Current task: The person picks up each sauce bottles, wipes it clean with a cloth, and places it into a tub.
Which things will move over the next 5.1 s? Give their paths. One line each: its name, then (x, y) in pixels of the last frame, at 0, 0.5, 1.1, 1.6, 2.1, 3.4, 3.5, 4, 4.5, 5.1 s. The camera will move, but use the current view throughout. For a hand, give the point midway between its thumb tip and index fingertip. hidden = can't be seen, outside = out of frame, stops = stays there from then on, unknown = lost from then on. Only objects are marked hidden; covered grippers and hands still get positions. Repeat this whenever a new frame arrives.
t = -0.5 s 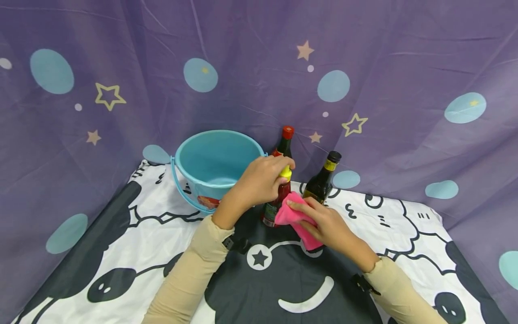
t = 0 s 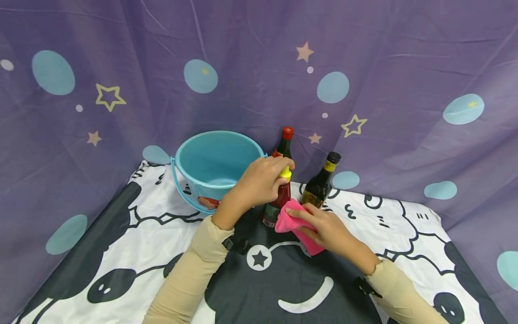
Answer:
pink cloth: (299, 225) (300, 232) (303, 228) (322, 192) (312, 184) (302, 191) stops
right hand: (288, 223) (286, 229) (290, 223) (313, 186) (303, 175) (292, 185) (292, 185) (292, 187) stops

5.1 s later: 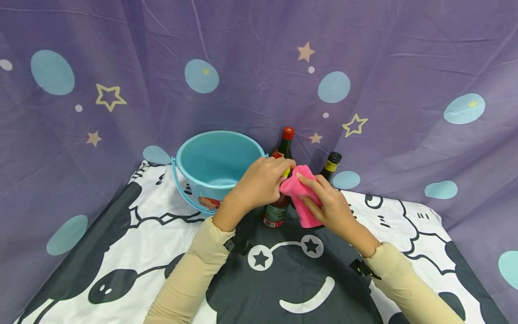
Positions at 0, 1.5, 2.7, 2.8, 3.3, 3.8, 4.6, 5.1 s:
pink cloth: (303, 194) (302, 216) (301, 231) (301, 231) (306, 228) (316, 198) (320, 182) (317, 184)
right hand: (293, 190) (291, 213) (287, 229) (286, 229) (291, 221) (303, 192) (319, 174) (312, 177)

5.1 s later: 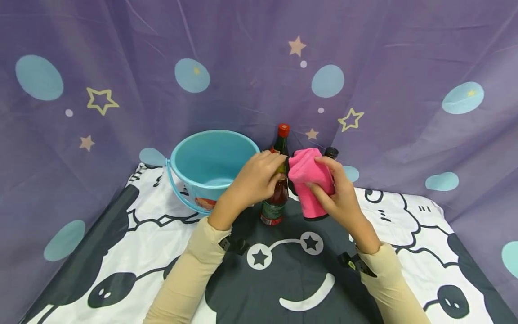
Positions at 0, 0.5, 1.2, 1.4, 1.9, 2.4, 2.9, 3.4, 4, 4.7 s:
pink cloth: (312, 182) (295, 191) (293, 192) (292, 193) (291, 196) (290, 206) (294, 224) (293, 231) (295, 231) (306, 192)
right hand: (307, 174) (287, 187) (284, 187) (283, 189) (283, 194) (281, 205) (284, 223) (282, 230) (287, 227) (298, 189)

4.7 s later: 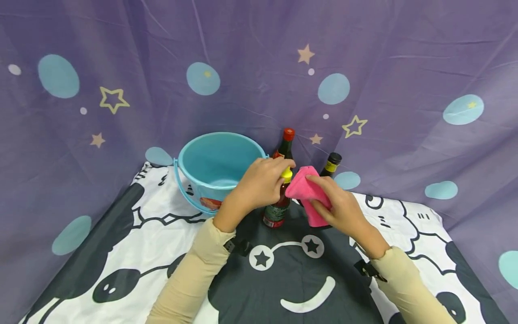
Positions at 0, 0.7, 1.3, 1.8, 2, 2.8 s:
red sauce bottle with yellow cap: (279, 201) (279, 200) (281, 199) (279, 198) (279, 197) (286, 184)
pink cloth: (310, 194) (321, 186) stops
left hand: (283, 173) (284, 174) (283, 180) (283, 178) (283, 177) (286, 162)
right hand: (303, 191) (315, 178) stops

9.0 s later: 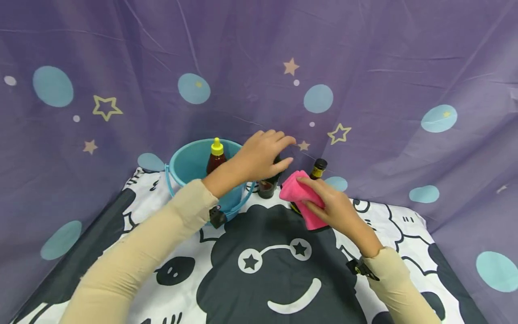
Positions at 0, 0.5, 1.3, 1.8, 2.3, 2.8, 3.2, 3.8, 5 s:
pink cloth: (304, 198) (308, 216) (310, 220) (314, 222) (316, 220) (321, 208) (323, 189) (316, 185) (317, 185)
dark sauce bottle with black cap and yellow label: (309, 184) (309, 184) (307, 187) (304, 187) (298, 182) (286, 190) (279, 199) (278, 204) (278, 208)
left hand: (287, 153) (315, 163) (323, 167) (318, 165) (311, 153) (300, 156) (290, 170) (289, 178) (289, 186)
right hand: (295, 193) (299, 210) (300, 214) (304, 216) (306, 215) (312, 202) (316, 183) (309, 177) (311, 177)

